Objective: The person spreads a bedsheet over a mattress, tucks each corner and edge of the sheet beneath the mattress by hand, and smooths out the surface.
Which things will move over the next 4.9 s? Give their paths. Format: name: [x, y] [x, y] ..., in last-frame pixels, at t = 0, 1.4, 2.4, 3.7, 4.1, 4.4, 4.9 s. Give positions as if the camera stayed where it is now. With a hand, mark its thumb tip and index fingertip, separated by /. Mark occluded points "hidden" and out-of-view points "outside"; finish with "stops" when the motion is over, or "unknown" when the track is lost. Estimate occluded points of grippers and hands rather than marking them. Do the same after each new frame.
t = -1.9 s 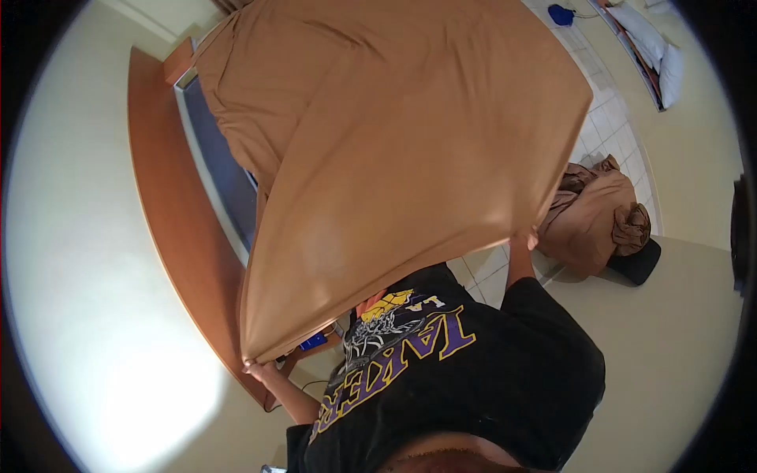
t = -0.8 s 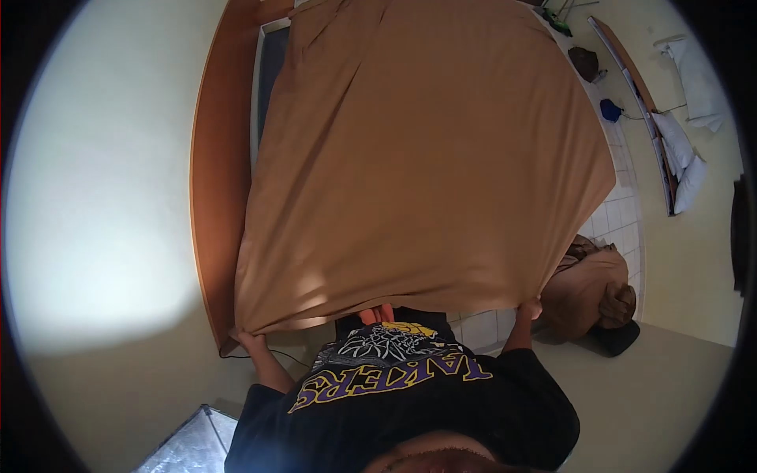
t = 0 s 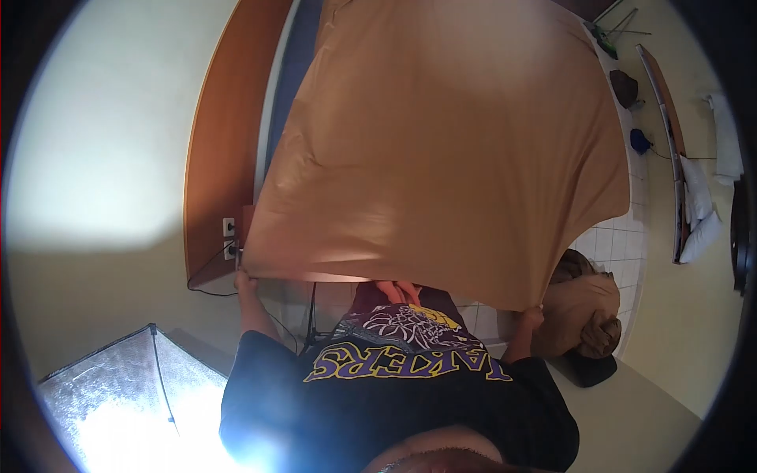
tan bedsheet: [438, 148] [544, 146] [610, 132] [582, 141] [572, 131] [580, 124] [575, 103]
left hand: [240, 265]/[242, 263] [507, 256]/[512, 257] [651, 214]/[645, 213] [623, 208]/[622, 212] [623, 221]/[624, 226] [619, 174]/[621, 175] [622, 157]/[623, 160]
right hand: [540, 302]/[532, 310] [595, 239]/[586, 229] [650, 215]/[646, 212] [628, 175]/[629, 177] [619, 144]/[618, 148] [614, 128]/[614, 132] [613, 107]/[613, 111]

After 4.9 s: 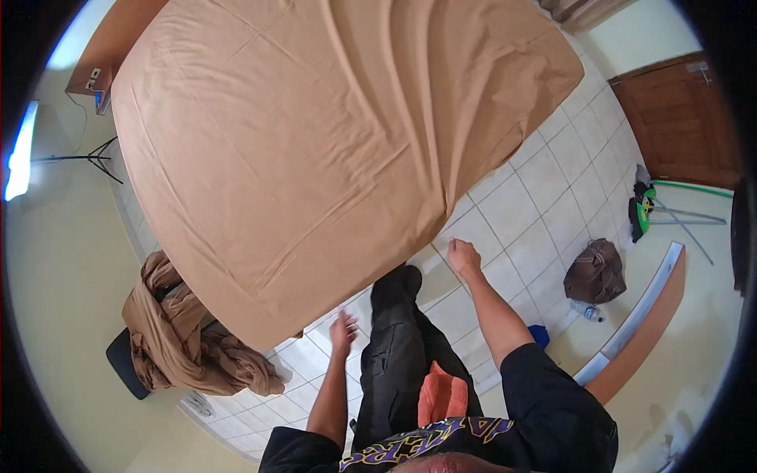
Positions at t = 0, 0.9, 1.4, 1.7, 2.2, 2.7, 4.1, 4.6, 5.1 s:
tan bedsheet: [319, 142] [378, 62] [444, 43] [449, 22] [451, 7] outside outside outside outside
left hand: [339, 310]/[350, 318] [481, 172]/[484, 192] [530, 123]/[537, 128] [549, 118]/[554, 123] [577, 100]/[580, 104] [548, 56]/[551, 53] outside outside outside
right hand: [452, 238]/[455, 249] [555, 128]/[556, 140] [583, 109]/[584, 114] [571, 66]/[574, 70] [567, 50]/[567, 56] [554, 34]/[556, 39] outside outside outside

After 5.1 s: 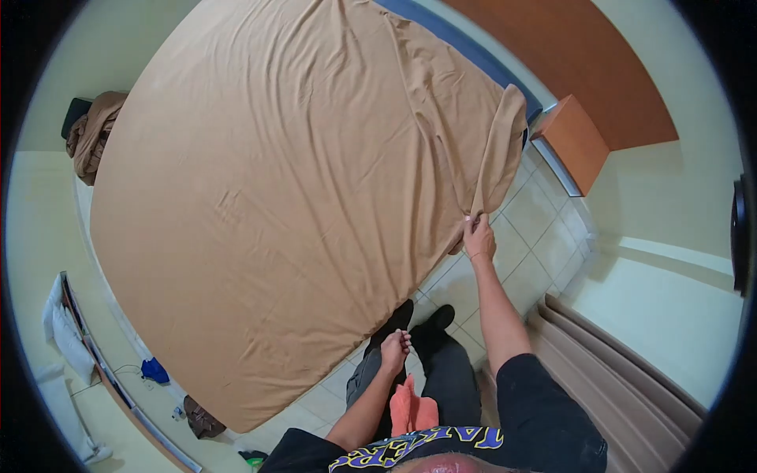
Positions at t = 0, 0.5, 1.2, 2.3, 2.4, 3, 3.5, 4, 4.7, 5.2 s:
tan bedsheet: [290, 201] [319, 170] [426, 92] [386, 56] [374, 62] [378, 87] [385, 93] [354, 142] [365, 176] [388, 206]
mattress: [284, 207] [284, 207] [284, 207] [284, 207] [284, 207] [284, 207] [380, 99] [353, 147] [356, 184] [398, 205]
left hand: [398, 329]/[405, 332] [405, 294]/[412, 297] [522, 172]/[515, 178] [515, 101]/[505, 93] [518, 108]/[505, 102] [519, 144]/[528, 148] [521, 165]/[523, 167] [486, 201]/[498, 201] [469, 269]/[481, 267] [508, 268]/[514, 263]
right hand: [471, 214]/[483, 217] [524, 207]/[530, 211] [567, 112]/[566, 111] [509, 94]/[510, 97] [499, 113]/[500, 117] [542, 101]/[544, 106] [518, 114]/[518, 112] [495, 102]/[506, 102] [522, 164]/[516, 174] [504, 167]/[503, 169]

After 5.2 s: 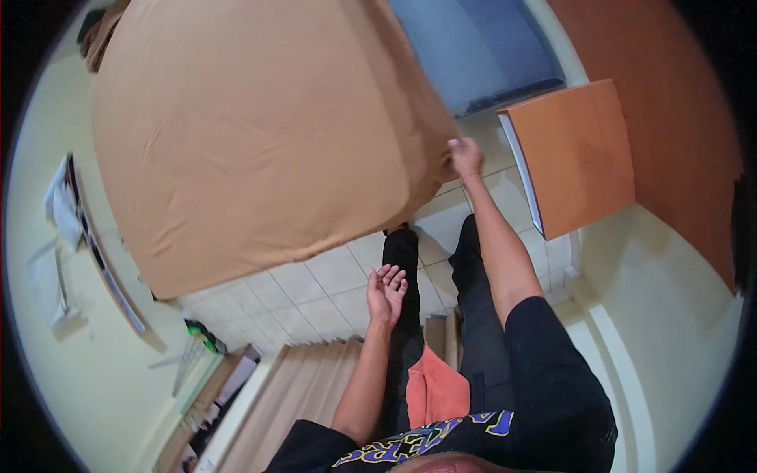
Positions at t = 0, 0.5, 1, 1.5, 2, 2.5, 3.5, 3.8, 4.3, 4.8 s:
tan bedsheet: [260, 148] [279, 138] [285, 129] [275, 154] [268, 140] [277, 185] [299, 199] [286, 209] [275, 193] [274, 187]
left hand: [369, 271]/[386, 268] [357, 223]/[376, 208] [348, 223]/[355, 194] [350, 225]/[363, 199] [391, 257]/[368, 259] [382, 239]/[383, 239] [394, 227]/[395, 228] [392, 228]/[395, 226] [343, 237]/[347, 237] [357, 238]/[355, 239]
right hand: [452, 140]/[455, 141] [459, 147]/[470, 142] [432, 127]/[435, 125] [474, 125]/[475, 129] [478, 136]/[478, 139] [491, 128]/[488, 128] [443, 182]/[446, 176] [459, 182]/[458, 180] [448, 172]/[447, 174] [455, 176]/[452, 176]

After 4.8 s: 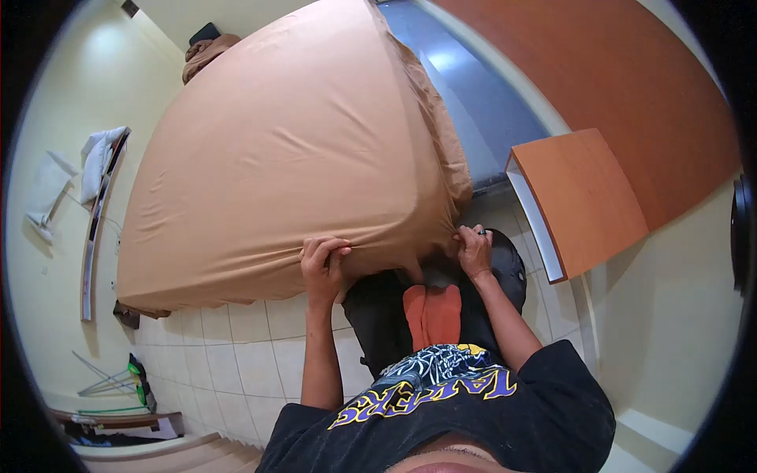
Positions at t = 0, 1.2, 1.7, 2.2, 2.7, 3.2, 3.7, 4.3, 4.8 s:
tan bedsheet: [290, 166] [305, 162] [311, 142] [317, 148] [307, 161] [310, 164] [314, 141] [322, 148] [319, 155]
mattress: [284, 171] [294, 166] [305, 148] [310, 154] [307, 166] [308, 167] [302, 147] [300, 155] [298, 149]
left hand: [346, 246]/[343, 242] [346, 266]/[363, 258] [339, 259]/[344, 240] [353, 262]/[359, 252] [356, 260]/[365, 252] [351, 275]/[321, 256] [377, 238]/[374, 205] [402, 180]/[400, 144] [415, 186]/[408, 152]
right hand: [462, 236]/[459, 236] [454, 202]/[461, 208] [414, 226]/[402, 222] [423, 235]/[410, 230] [411, 246]/[409, 241] [454, 234]/[469, 214] [395, 237]/[418, 201] [424, 190]/[453, 153] [461, 200]/[486, 183]

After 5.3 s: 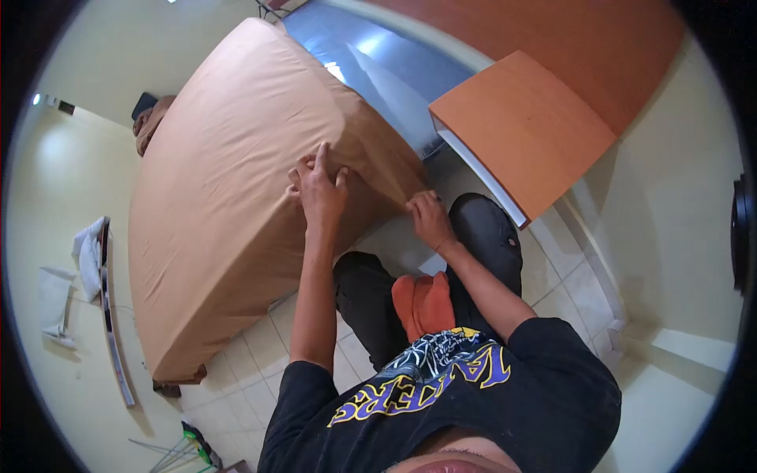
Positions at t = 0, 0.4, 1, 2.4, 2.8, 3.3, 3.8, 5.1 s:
tan bedsheet: [248, 189] [258, 172] [274, 163] [279, 173] [281, 163] [281, 169] [265, 181] [278, 171]
mattress: [242, 195] [242, 195] [242, 195] [257, 180] [261, 171] [265, 175] [258, 185] [263, 176]
left hand: [342, 174]/[323, 144] [358, 164]/[371, 162] [378, 158]/[369, 162] [332, 200]/[334, 197] [335, 200]/[334, 194] [338, 206]/[344, 202] [352, 226]/[353, 221] [308, 203]/[316, 198]
right hand: [412, 204]/[414, 204] [408, 207]/[409, 206] [395, 188]/[393, 196] [407, 173]/[407, 185] [380, 196]/[380, 193] [401, 176]/[393, 181] [395, 200]/[396, 201] [375, 193]/[380, 191]

